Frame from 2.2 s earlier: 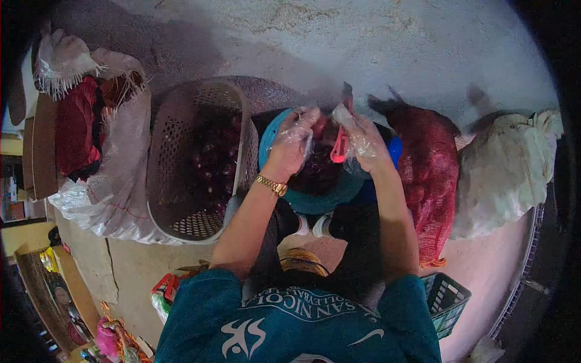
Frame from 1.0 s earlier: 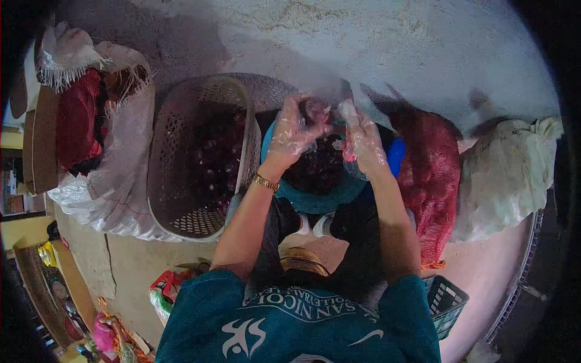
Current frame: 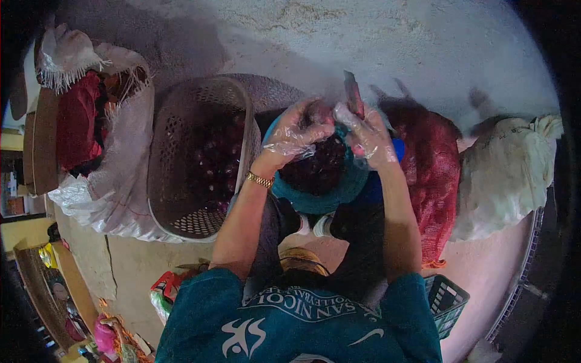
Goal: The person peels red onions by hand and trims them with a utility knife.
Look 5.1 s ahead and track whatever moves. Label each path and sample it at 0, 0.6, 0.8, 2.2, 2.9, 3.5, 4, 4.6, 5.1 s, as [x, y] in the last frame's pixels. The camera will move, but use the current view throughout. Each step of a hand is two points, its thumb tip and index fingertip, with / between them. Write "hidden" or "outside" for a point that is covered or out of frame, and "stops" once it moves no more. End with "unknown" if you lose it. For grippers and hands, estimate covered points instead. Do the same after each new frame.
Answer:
red onion: [319, 113] [317, 121] [314, 115] [299, 104] [312, 111] [311, 110] [311, 112] [302, 104] [297, 105]
red-handled utility knife: [356, 113] [351, 113] [353, 110] [358, 120] [346, 138] [342, 139] [337, 135] [350, 135] [348, 120]
left hand: [330, 129]/[326, 104] [318, 119]/[321, 109] [323, 122]/[319, 102] [316, 120]/[299, 92] [326, 129]/[311, 99] [324, 129]/[310, 98] [323, 130]/[311, 98] [307, 115]/[301, 95] [279, 88]/[297, 90]
right hand: [338, 113]/[338, 109] [332, 121]/[335, 113] [337, 109]/[340, 110] [358, 127]/[352, 112] [347, 158]/[355, 133] [343, 159]/[349, 136] [340, 157]/[345, 131] [349, 157]/[357, 135] [351, 107]/[342, 104]

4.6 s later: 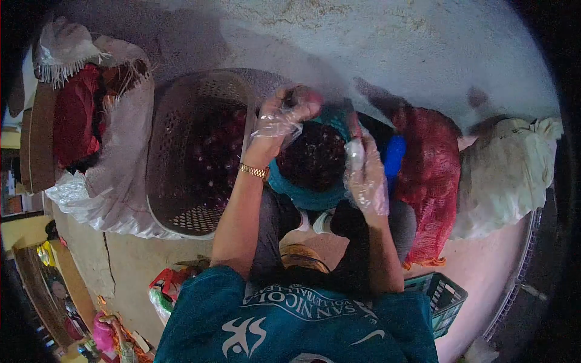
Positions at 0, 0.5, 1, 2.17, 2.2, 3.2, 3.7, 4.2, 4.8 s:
red onion: [307, 99] [301, 99] [313, 102] [317, 114] [317, 114] [317, 118] [317, 117] [319, 114] [305, 114]
red-handled utility knife: [355, 132] [353, 116] [353, 115] [360, 122] [359, 122] [358, 127] [354, 129] [360, 127] [344, 134]
left hand: [312, 110]/[305, 90] [283, 82]/[301, 85] [294, 87]/[312, 92] [309, 91]/[321, 101] [309, 92]/[320, 102] [308, 100]/[312, 111] [303, 103]/[311, 104] [304, 97]/[317, 103] [292, 103]/[304, 103]
right hand: [353, 153]/[361, 131] [357, 103]/[347, 100] [340, 111]/[350, 96] [321, 133]/[349, 109] [321, 134]/[349, 109] [318, 138]/[347, 121] [316, 134]/[343, 122] [320, 136]/[345, 115] [308, 134]/[334, 122]

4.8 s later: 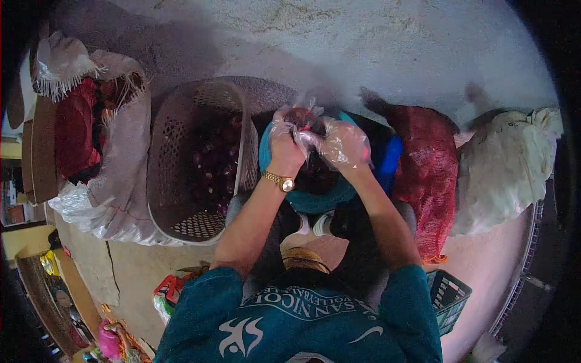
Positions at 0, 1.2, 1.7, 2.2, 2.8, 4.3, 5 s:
red-handled utility knife: [338, 137] [338, 137] [348, 130] [333, 138] [344, 134] [329, 140] [329, 141]
left hand: [286, 108]/[297, 108] [284, 107]/[299, 107] [293, 103]/[305, 105] [278, 104]/[294, 106] [283, 97]/[304, 99] [269, 104]/[289, 110] [268, 104]/[293, 103]

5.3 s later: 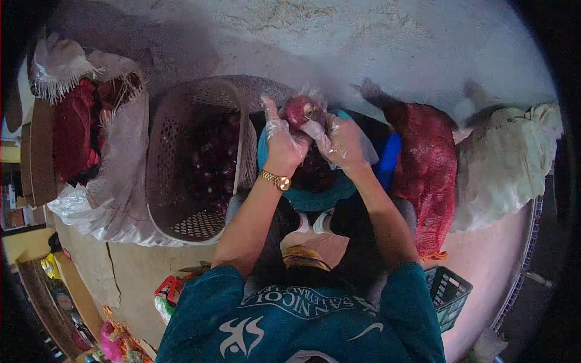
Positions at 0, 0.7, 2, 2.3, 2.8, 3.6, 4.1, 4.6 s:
red onion: [301, 112] [284, 93] [302, 98] [301, 98] [301, 96] [293, 94] [302, 93] [315, 105]
red-handled utility knife: [336, 136] [351, 133] [316, 138] [312, 143] [312, 141] [353, 118] [352, 117] [355, 112]
left hand: [262, 98]/[302, 96] [209, 113]/[276, 73] [236, 101]/[293, 91] [232, 103]/[296, 90] [235, 103]/[293, 93] [272, 85]/[290, 82] [296, 92]/[298, 79] [317, 120]/[313, 89]
right hand: [306, 127]/[317, 119] [333, 124]/[349, 126] [308, 141]/[303, 119] [306, 150]/[299, 130] [304, 148]/[302, 133] [354, 109]/[350, 104] [356, 101]/[347, 100] [325, 126]/[350, 106]

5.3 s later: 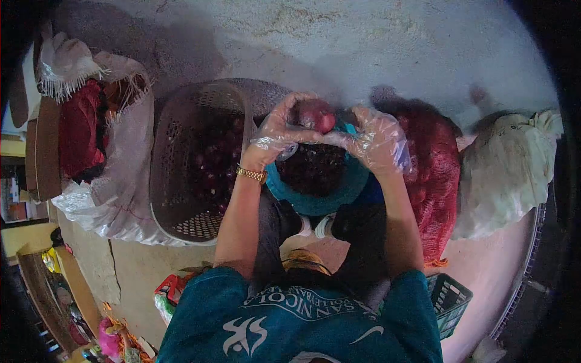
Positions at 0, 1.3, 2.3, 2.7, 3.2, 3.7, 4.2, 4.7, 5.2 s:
red onion: [315, 115] [307, 102] [307, 108] [311, 110] [310, 109] [309, 102] [308, 97] [309, 97] [297, 95]
red-handled utility knife: [365, 127] [359, 121] [358, 120] [358, 122] [356, 124] [351, 121] [349, 121] [347, 122] [360, 118]
left hand: [321, 139]/[316, 100] [318, 125]/[302, 83] [319, 131]/[306, 92] [321, 131]/[310, 94] [325, 131]/[310, 93] [325, 124]/[305, 86] [314, 112]/[299, 82] [302, 103]/[306, 90] [276, 88]/[295, 80]
right hand: [335, 137]/[354, 109] [326, 122]/[355, 113] [331, 128]/[350, 107] [324, 135]/[351, 113] [319, 133]/[347, 112] [320, 125]/[348, 114] [317, 117]/[347, 115] [312, 119]/[345, 121] [328, 116]/[352, 105]

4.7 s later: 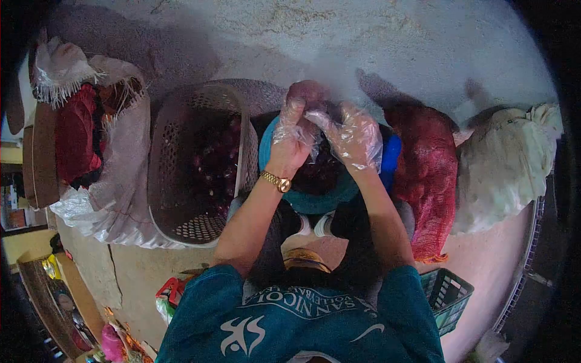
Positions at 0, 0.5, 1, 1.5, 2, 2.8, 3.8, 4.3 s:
red onion: [306, 96] [295, 94] [305, 106] [307, 107] [307, 109] stops
red-handled utility knife: [345, 121] [358, 116] [351, 122] [350, 123] [351, 127] [349, 127] stops
left hand: [300, 102]/[303, 90] [274, 87]/[292, 80] [276, 91]/[308, 94] [280, 90]/[309, 95] [284, 89]/[312, 96] [283, 89]/[310, 96] [284, 90]/[308, 101] [287, 88]/[312, 99]
right hand: [310, 118]/[343, 119] [326, 115]/[349, 103] [313, 129]/[340, 108] [313, 127]/[339, 112] [315, 124]/[335, 120] [316, 131]/[333, 113] [317, 128]/[336, 113] [317, 129]/[332, 115]

